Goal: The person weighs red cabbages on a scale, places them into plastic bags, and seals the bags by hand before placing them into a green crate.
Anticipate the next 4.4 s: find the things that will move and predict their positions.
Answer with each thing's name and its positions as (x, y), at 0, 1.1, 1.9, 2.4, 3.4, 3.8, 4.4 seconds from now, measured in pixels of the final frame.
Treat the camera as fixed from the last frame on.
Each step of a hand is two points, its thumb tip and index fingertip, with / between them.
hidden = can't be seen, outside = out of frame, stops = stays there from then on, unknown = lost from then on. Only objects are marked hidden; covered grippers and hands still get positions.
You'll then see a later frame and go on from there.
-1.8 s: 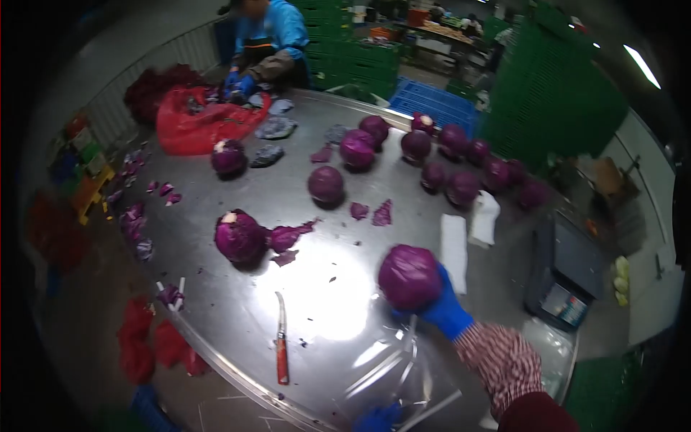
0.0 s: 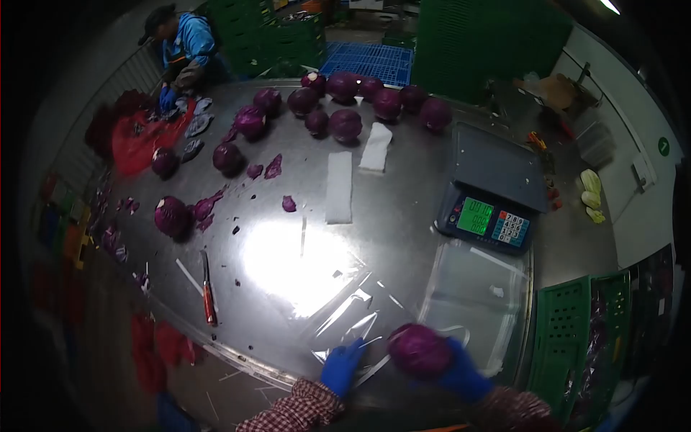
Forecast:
red cabbage: (418, 351) (322, 356) (296, 353) (283, 343) (269, 346) (273, 344) (296, 333)
clear plastic bag: (351, 324) (318, 355) (292, 369) (275, 356) (258, 363) (258, 358) (293, 347)
left hand: (354, 365)/(362, 345) (294, 354)/(289, 336) (269, 379)/(271, 387) (253, 379)/(259, 375) (243, 378)/(257, 384) (234, 369)/(254, 385) (266, 366)/(267, 359)
right hand: (439, 345)/(429, 328) (347, 342)/(343, 323) (264, 418)/(251, 401) (239, 393)/(236, 378) (242, 400)/(237, 384) (576, 357)/(571, 347) (340, 345)/(335, 325)

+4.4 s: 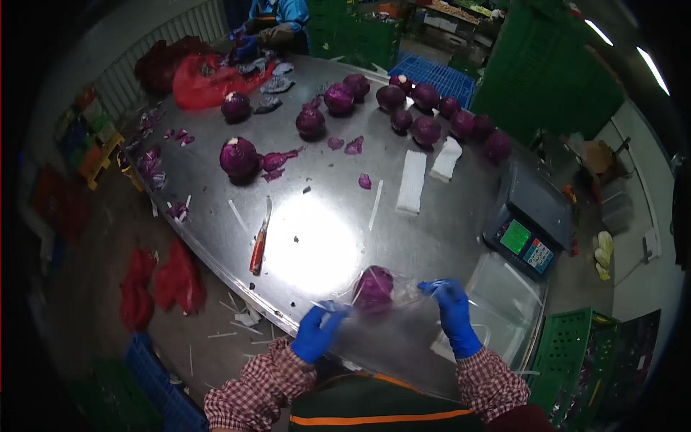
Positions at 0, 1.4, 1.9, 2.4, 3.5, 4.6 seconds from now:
red cabbage: (374, 291) (568, 382) (550, 429) hidden hidden hidden
large red cabbage: (239, 158) (239, 158) (239, 158) (239, 158) (260, 223) (486, 367)
clear plastic bag: (378, 300) (565, 391) (552, 426) hidden hidden hidden
clear plastic bag: hidden hidden (499, 323) (427, 311) (277, 237) (414, 305)
left hand: (343, 316)/(346, 309) (522, 377)/(551, 352) (465, 336)/(465, 332) (411, 328)/(409, 326) (221, 206)/(235, 200) (415, 287)/(417, 290)
right hand: (420, 305)/(422, 285) (575, 392)/(576, 379) (553, 430)/(554, 426) (542, 276)/(543, 263) (274, 181)/(266, 183) (492, 361)/(478, 351)

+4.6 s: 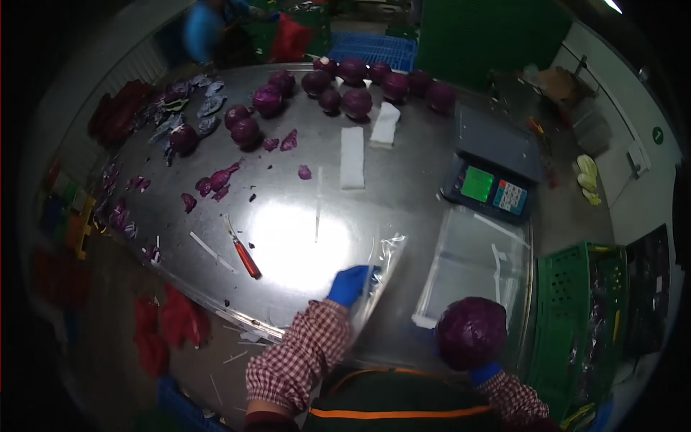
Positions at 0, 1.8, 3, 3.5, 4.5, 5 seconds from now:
large red cabbage: (472, 334) (415, 328) (346, 308) (336, 322) (356, 317) (357, 328)
clear plastic bag: (378, 283) (382, 303) (352, 316) (339, 330) (359, 323) (358, 333)
white adhesive backing strip: hidden hidden (359, 365) (359, 391) (366, 357) (357, 407)
left hand: (368, 266)/(373, 267) (390, 345)/(400, 316) (308, 328)/(322, 297) (312, 357)/(278, 330) (313, 333)/(308, 320) (328, 365)/(324, 367)
right hand: (479, 324)/(461, 317) (438, 346)/(420, 341) (398, 321)/(401, 311) (349, 353)/(356, 303) (424, 308)/(419, 286) (324, 390)/(319, 369)

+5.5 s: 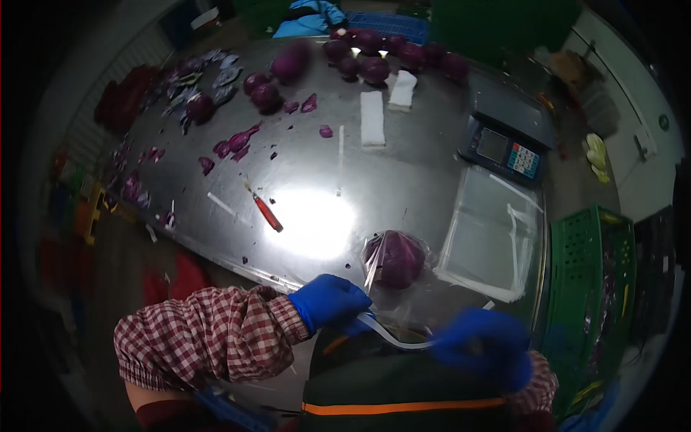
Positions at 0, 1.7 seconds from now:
large red cabbage: (394, 259) (387, 281)
left hand: (365, 300)/(362, 306) (362, 257)/(357, 270)
right hand: (475, 338)/(473, 327) (462, 338)/(456, 330)

